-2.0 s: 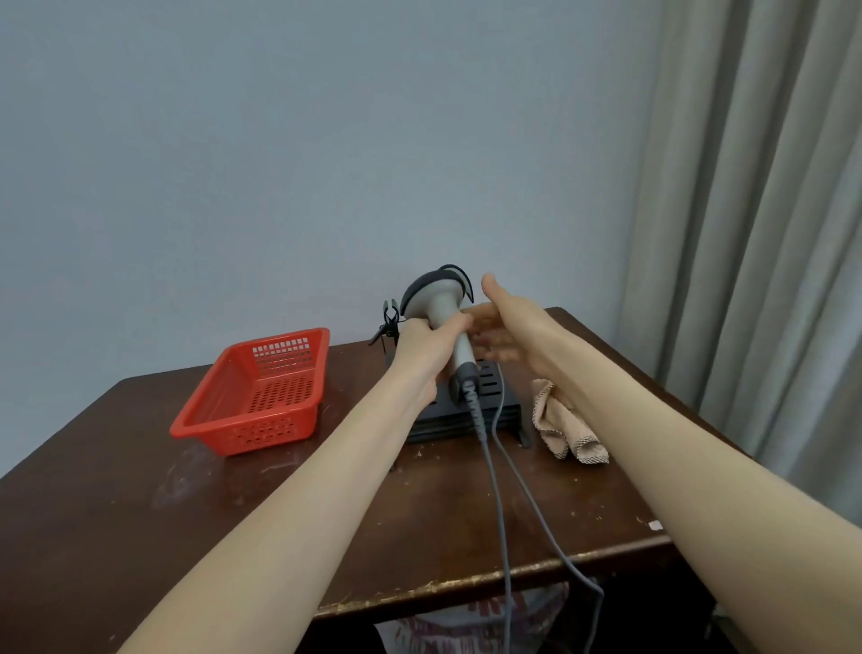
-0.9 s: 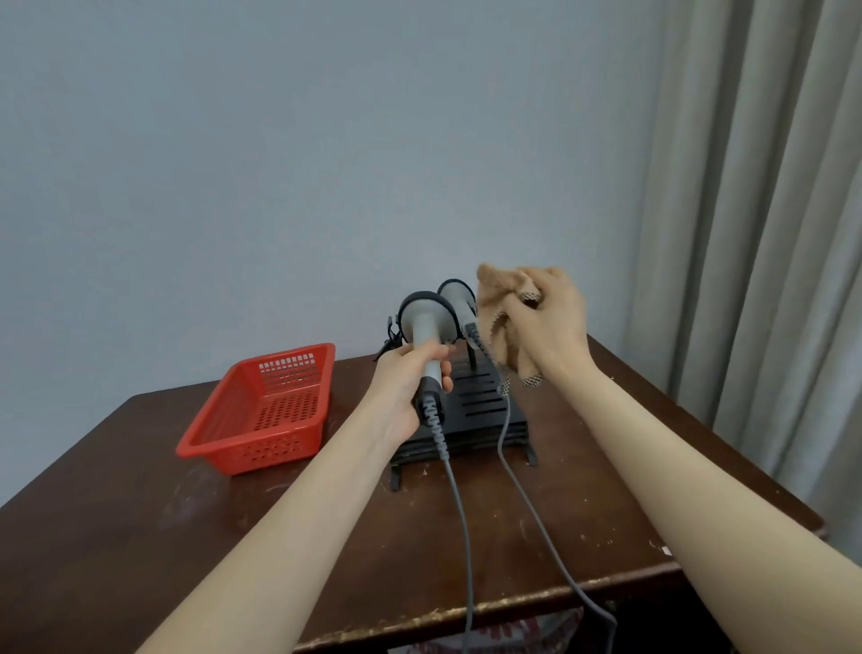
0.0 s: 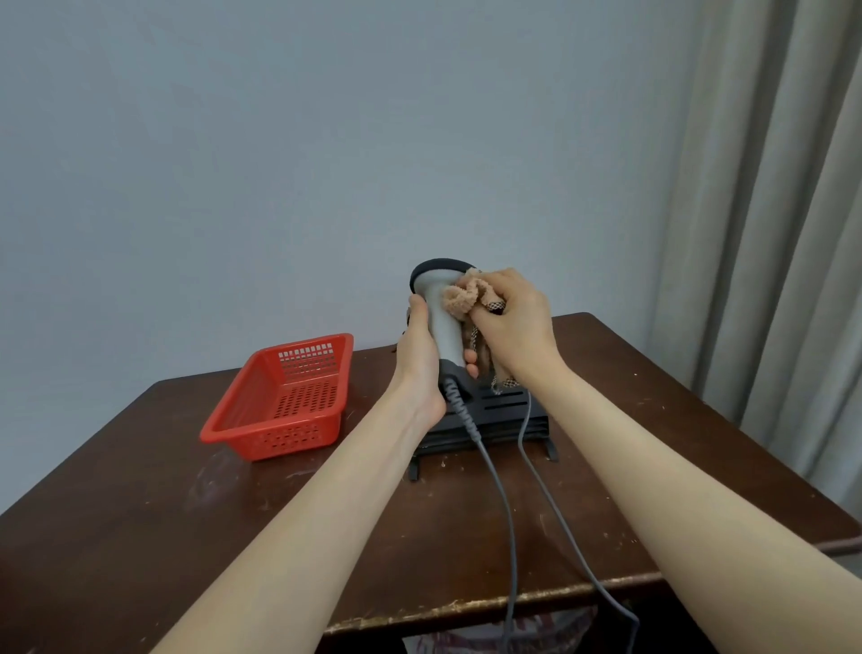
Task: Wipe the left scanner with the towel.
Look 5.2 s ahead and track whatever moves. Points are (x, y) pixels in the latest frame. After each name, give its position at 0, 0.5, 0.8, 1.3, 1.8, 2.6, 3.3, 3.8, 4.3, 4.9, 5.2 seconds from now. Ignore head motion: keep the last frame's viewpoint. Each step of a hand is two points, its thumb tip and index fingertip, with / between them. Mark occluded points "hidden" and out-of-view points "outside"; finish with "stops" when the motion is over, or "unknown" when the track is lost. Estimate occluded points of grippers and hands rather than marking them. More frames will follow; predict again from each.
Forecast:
gray corded barcode scanner: (446, 320) (443, 339) (449, 324) (452, 324) (455, 306) (450, 302) (448, 302) (450, 313) (444, 317) (435, 305) (443, 309)
beige towel with checkered trim: (482, 324) (482, 364) (485, 341) (475, 306) (497, 336) (493, 348) (496, 379) (492, 400) (484, 364) (495, 355) (488, 338)
left hand: (420, 293)/(471, 316) (422, 301)/(473, 319) (427, 296)/(476, 316) (447, 298)/(482, 322) (444, 289)/(475, 311) (439, 289)/(469, 309) (415, 285)/(474, 308) (420, 289)/(457, 310) (423, 292)/(466, 320) (447, 314)/(448, 322) (434, 318)/(447, 326)
right hand: (469, 299)/(459, 285) (446, 321)/(453, 318) (474, 299)/(464, 288) (459, 293)/(450, 285) (487, 285)/(474, 270) (478, 296)/(465, 290) (444, 318)/(429, 324) (449, 343)/(435, 353) (462, 311)/(458, 316) (493, 313)/(485, 308) (486, 299)/(471, 278)

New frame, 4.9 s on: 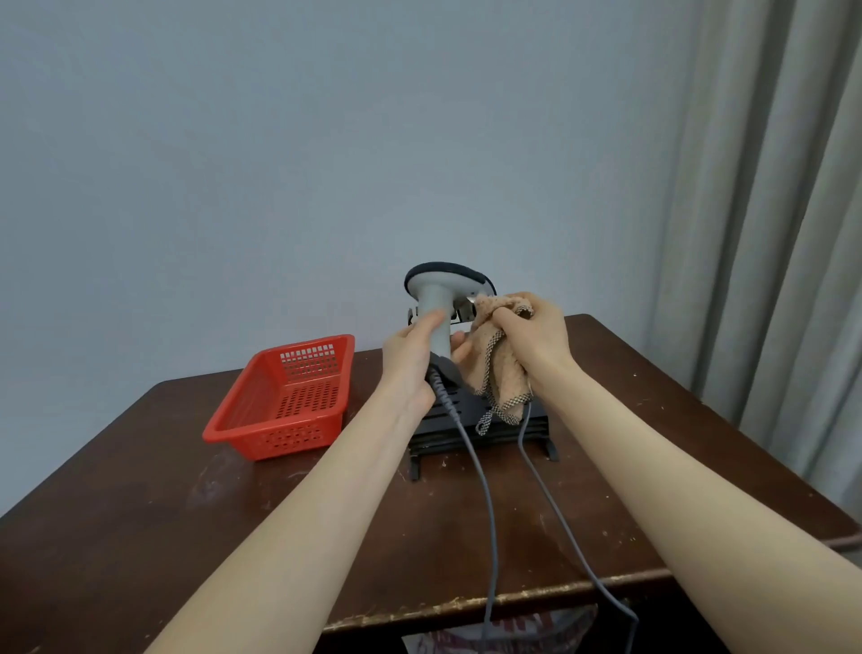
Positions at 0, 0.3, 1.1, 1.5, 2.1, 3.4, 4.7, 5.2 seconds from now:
gray corded barcode scanner: (436, 307) (444, 311) (444, 303) (439, 299) (450, 290) (440, 305) (455, 323) (458, 328)
beige towel with checkered trim: (496, 356) (489, 341) (488, 382) (477, 353) (493, 340) (487, 367) (502, 411) (498, 363)
left hand: (448, 316)/(449, 324) (435, 320)/(448, 327) (434, 310)/(462, 322) (430, 311)/(467, 330) (434, 303)/(467, 330) (433, 303)/(466, 325) (439, 329)/(475, 347) (444, 319)/(476, 337)
right hand: (494, 315)/(486, 310) (487, 301)/(472, 280) (450, 338)/(437, 338) (460, 313)/(452, 308) (500, 292)/(490, 289) (445, 336)/(447, 333) (452, 379)/(446, 373) (471, 305)/(470, 301)

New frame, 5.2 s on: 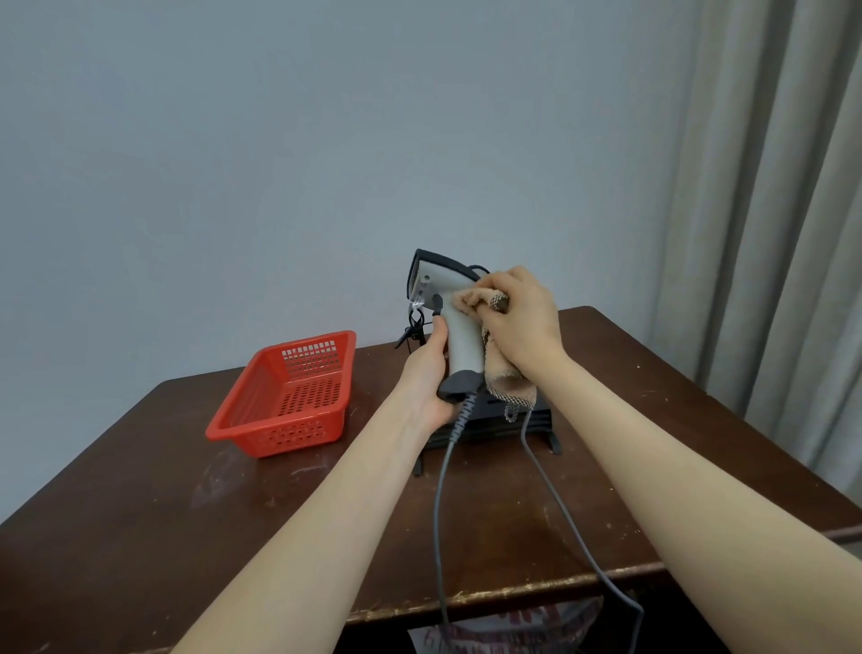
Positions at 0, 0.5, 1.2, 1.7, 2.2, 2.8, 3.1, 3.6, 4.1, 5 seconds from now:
gray corded barcode scanner: (459, 321) (441, 324) (453, 328) (472, 327) (466, 323) (459, 326) (455, 334) (449, 317) (455, 332) (441, 312)
beige towel with checkered trim: (500, 356) (497, 392) (510, 404) (499, 341) (503, 335) (503, 362) (499, 381) (505, 402) (497, 358) (492, 384)
left hand: (445, 313)/(478, 331) (429, 322)/(467, 338) (442, 328)/(478, 345) (468, 330)/(498, 343) (456, 321)/(485, 337) (446, 320)/(477, 332) (440, 323)/(469, 335) (441, 318)/(468, 340) (446, 325)/(472, 336) (425, 302)/(472, 325)
right hand: (472, 298)/(471, 294) (449, 354)/(458, 355) (459, 358)/(458, 358) (484, 284)/(483, 274) (489, 276)/(480, 272) (468, 304)/(450, 294) (460, 327)/(447, 319) (447, 360)/(439, 361) (458, 309)/(451, 295) (455, 342)/(451, 346)

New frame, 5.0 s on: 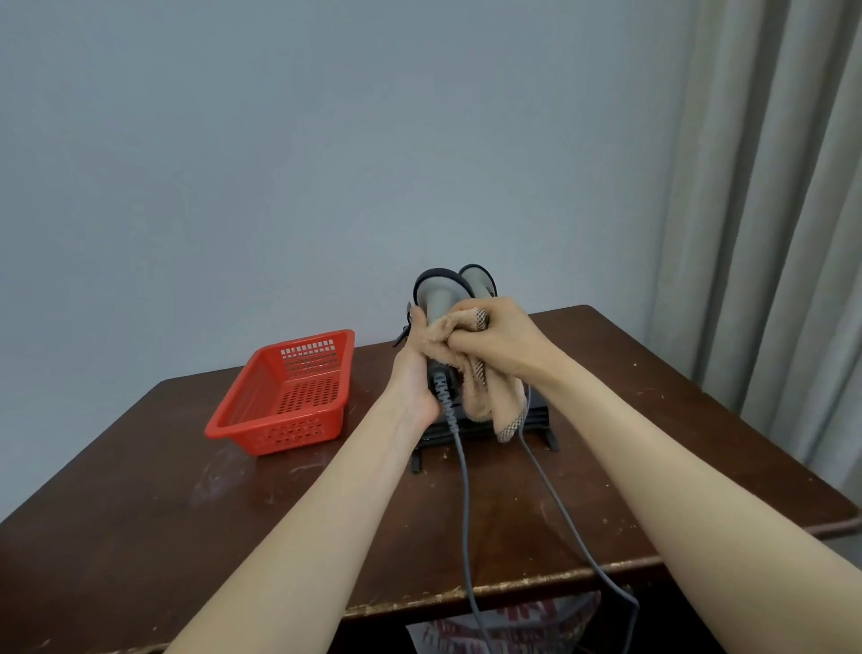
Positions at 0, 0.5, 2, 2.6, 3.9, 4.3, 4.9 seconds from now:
gray corded barcode scanner: (439, 310) (455, 318) (453, 326) (453, 326) (441, 347) (442, 352) (456, 365)
beige towel with checkered trim: (490, 382) (497, 340) (500, 364) (499, 366) (501, 339) (513, 351) (488, 363)
left hand: (423, 301)/(470, 323) (447, 314)/(471, 335) (447, 323)/(469, 337) (445, 323)/(471, 337) (420, 326)/(464, 346) (418, 330)/(467, 350) (436, 339)/(479, 369)
right hand: (454, 340)/(450, 344) (494, 287)/(488, 282) (470, 310)/(465, 312) (476, 311)/(476, 310) (483, 285)/(473, 287) (503, 280)/(497, 279) (475, 313)/(454, 299)

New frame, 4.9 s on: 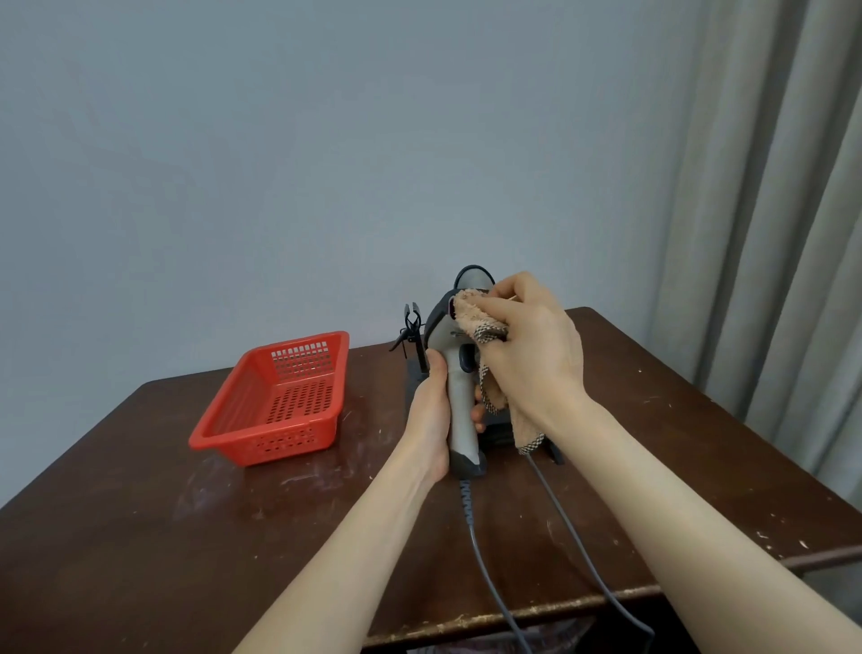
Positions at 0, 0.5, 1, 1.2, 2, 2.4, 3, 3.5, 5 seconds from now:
gray corded barcode scanner: (458, 373) (460, 369) (461, 366) (470, 364) (450, 358) (457, 363) (469, 366) stops
beige towel with checkered trim: (494, 373) (514, 380) (514, 373) (520, 365) (525, 366) (505, 368) (506, 370) (519, 356) (511, 371)
left hand: (437, 345)/(483, 377) (434, 339)/(484, 373) (434, 337)/(481, 370) (443, 334)/(492, 370) (422, 331)/(475, 360) (432, 335)/(483, 369) (451, 332)/(493, 369) (447, 335)/(491, 373) (448, 326)/(494, 363)
right hand: (481, 319)/(458, 304) (501, 308)/(495, 314) (510, 297)/(505, 300) (526, 312)/(499, 279) (557, 313)/(546, 260) (498, 295)/(494, 279) (489, 313)/(469, 279) (510, 312)/(500, 285) (501, 319)/(484, 282)

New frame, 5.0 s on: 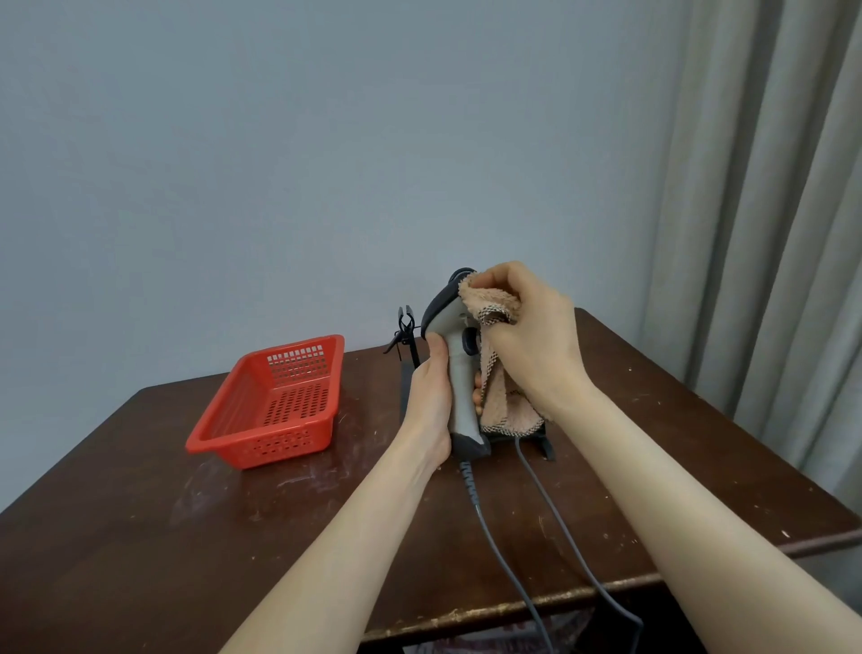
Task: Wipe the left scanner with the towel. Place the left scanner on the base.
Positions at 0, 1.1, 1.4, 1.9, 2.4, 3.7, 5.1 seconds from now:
gray corded barcode scanner: (461, 361) (460, 359) (460, 356) (450, 353) (463, 361) (454, 351) (411, 335)
beige towel with checkered trim: (498, 368) (516, 372) (520, 359) (535, 368) (520, 371) (577, 386) (573, 468)
left hand: (439, 327)/(484, 362) (440, 329)/(484, 369) (439, 325)/(479, 363) (431, 325)/(472, 362) (442, 328)/(482, 368) (432, 325)/(471, 362) (422, 349)/(427, 339)
right hand: (488, 319)/(471, 283) (498, 296)/(482, 284) (511, 286)/(499, 281) (533, 295)/(526, 291) (518, 306)/(504, 297) (564, 294)/(567, 312) (496, 331)/(505, 324)

